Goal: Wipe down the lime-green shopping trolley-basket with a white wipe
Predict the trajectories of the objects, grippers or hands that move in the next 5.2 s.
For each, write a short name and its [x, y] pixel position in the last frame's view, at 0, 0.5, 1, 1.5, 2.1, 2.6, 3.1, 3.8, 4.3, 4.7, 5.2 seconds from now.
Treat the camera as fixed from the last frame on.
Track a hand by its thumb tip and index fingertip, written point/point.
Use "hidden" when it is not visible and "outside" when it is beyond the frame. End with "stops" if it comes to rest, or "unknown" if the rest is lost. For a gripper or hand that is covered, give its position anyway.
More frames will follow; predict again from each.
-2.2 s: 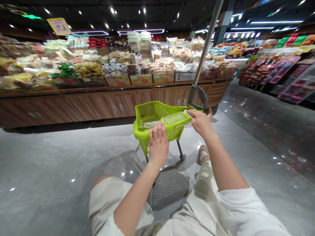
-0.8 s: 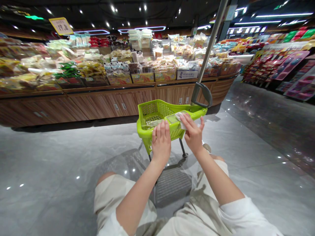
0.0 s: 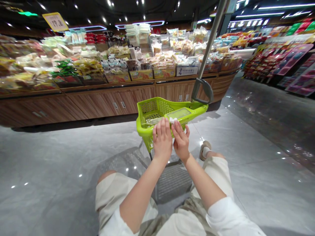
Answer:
lime-green shopping trolley: [163, 121] [164, 120] [162, 121] [162, 121] [162, 121] [166, 119] [169, 118] stops
white wipe: [173, 121] [173, 121] [173, 114] [164, 115] [169, 117] [178, 118] [189, 116] [185, 115] [176, 119] [180, 117] [179, 113]
left hand: [168, 132]/[167, 118] [168, 132]/[166, 119] [167, 133]/[165, 119] [166, 132]/[165, 119] [165, 133]/[164, 120] [170, 132]/[169, 118] [175, 130]/[174, 115] [176, 130]/[174, 115] [175, 130]/[174, 115] [175, 131]/[173, 116] [174, 133]/[174, 118]
right hand: [178, 135]/[171, 124] [179, 136]/[170, 126] [182, 128]/[172, 113] [176, 125]/[164, 115] [182, 125]/[168, 116] [186, 132]/[179, 120] [194, 129]/[189, 116] [187, 130]/[183, 118] [184, 132]/[176, 122] [186, 131]/[179, 121] [190, 126]/[178, 114]

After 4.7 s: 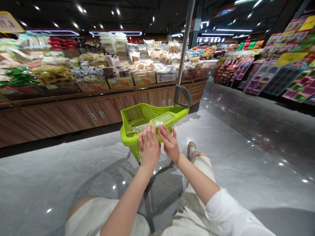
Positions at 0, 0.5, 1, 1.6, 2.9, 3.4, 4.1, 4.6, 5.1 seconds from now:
lime-green shopping trolley: [149, 127] [149, 127] [148, 129] [144, 133] [142, 133] [142, 133] [141, 134] stops
white wipe: [159, 124] [157, 120] [168, 116] [163, 125] [169, 124] [173, 121] [167, 122] [174, 120] [177, 119]
left hand: [156, 139]/[153, 124] [156, 141]/[153, 125] [154, 142]/[152, 127] [151, 142]/[145, 127] [164, 134]/[166, 122] [170, 135]/[166, 122] [166, 135]/[165, 122] [165, 136]/[165, 121] [161, 143]/[165, 125]
right hand: [167, 137]/[159, 127] [170, 131]/[157, 121] [175, 124]/[163, 117] [169, 135]/[160, 125] [178, 139]/[169, 127] [182, 134]/[173, 123] [176, 136]/[167, 126] [182, 135]/[173, 122] [184, 133]/[177, 120]

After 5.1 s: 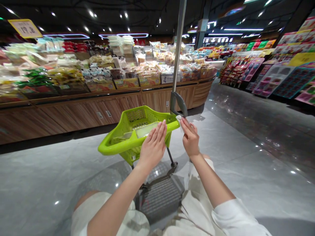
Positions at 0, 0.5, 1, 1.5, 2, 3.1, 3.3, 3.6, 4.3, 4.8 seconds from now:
white wipe: [179, 119] [169, 123] [171, 121] [171, 121] [174, 120] [180, 118] [179, 119] [175, 122] [174, 123] [184, 119]
left hand: [163, 142]/[167, 125] [163, 142]/[167, 125] [162, 142]/[166, 126] [161, 142]/[164, 125] [164, 140]/[165, 125] [170, 141]/[173, 124] stops
right hand: [186, 134]/[179, 121] [178, 138]/[171, 125] [178, 136]/[171, 124] [179, 132]/[169, 121] [180, 133]/[173, 121] [185, 133]/[179, 119] [186, 132]/[179, 120] [185, 134]/[176, 123] [185, 135]/[176, 123] [189, 134]/[183, 120]

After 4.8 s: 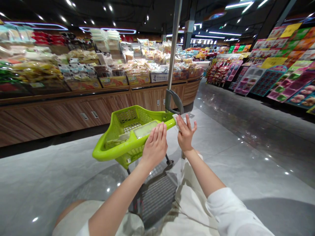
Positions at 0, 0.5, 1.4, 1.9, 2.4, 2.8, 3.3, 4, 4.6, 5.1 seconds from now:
lime-green shopping trolley: [136, 134] [135, 135] [135, 135] [134, 136] [135, 136] [135, 136] [136, 135] [136, 135] [127, 135] [114, 135]
white wipe: [176, 117] [167, 123] [175, 118] [169, 122] [175, 119] [167, 125] [176, 118] [182, 120] [155, 123] [93, 152]
left hand: [165, 140]/[166, 125] [165, 141]/[166, 125] [165, 141]/[166, 126] [165, 142]/[167, 126] [165, 142]/[166, 126] [165, 142]/[166, 127] [165, 142]/[166, 127] [165, 142]/[166, 126] [131, 147]/[135, 136] [78, 149]/[51, 128]
right hand: [181, 132]/[175, 119] [176, 135]/[168, 124] [179, 134]/[174, 120] [178, 135]/[169, 124] [180, 135]/[174, 121] [177, 136]/[169, 125] [181, 134]/[174, 121] [181, 121]/[179, 113] [163, 126]/[154, 125] [103, 160]/[86, 156]

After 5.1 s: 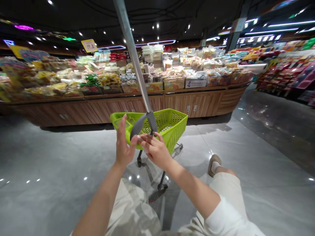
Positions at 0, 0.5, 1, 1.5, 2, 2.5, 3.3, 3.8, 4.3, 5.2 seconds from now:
lime-green shopping trolley: [157, 131] [157, 135] [162, 137] [167, 143] [170, 149] [171, 150] [171, 149] [171, 149] [170, 149] [168, 149]
white wipe: [140, 140] [159, 134] [162, 134] [166, 130] [140, 134] [133, 126] [131, 113] [140, 132] [134, 123] [131, 113]
left hand: [136, 136]/[126, 118] [125, 128]/[119, 115] [133, 128]/[122, 114] [139, 141]/[128, 119] [141, 137]/[125, 118] [143, 143]/[125, 116] [143, 137]/[125, 116] [143, 137]/[126, 115] [143, 138]/[126, 116] [144, 141]/[125, 117]
right hand: [145, 149]/[136, 142] [166, 143]/[156, 134] [166, 136]/[159, 133] [173, 135]/[164, 129] [148, 138]/[136, 138] [145, 133]/[135, 133] [145, 126]/[134, 125] [148, 136]/[140, 136] [147, 130]/[137, 131] [146, 125]/[133, 126]

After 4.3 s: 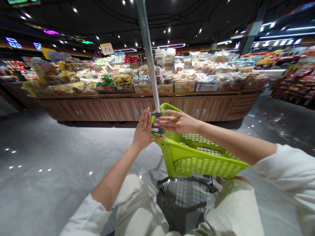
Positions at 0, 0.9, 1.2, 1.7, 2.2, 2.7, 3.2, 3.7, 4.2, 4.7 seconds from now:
white wipe: [157, 121] [155, 112] [154, 116] [157, 118] [161, 128] [159, 127] [157, 115] [160, 127] [160, 131] [156, 113]
left hand: [163, 136]/[151, 114] [164, 140]/[150, 115] [164, 139]/[150, 115] [159, 131]/[151, 114] unknown
right hand: [168, 129]/[159, 129] [167, 124]/[156, 124] [166, 128]/[156, 127] [168, 128]/[159, 127] [167, 134]/[160, 133] [168, 133]/[161, 132] [168, 127]/[159, 126] [169, 131]/[160, 132] [168, 136]/[162, 137] [168, 125]/[157, 124]

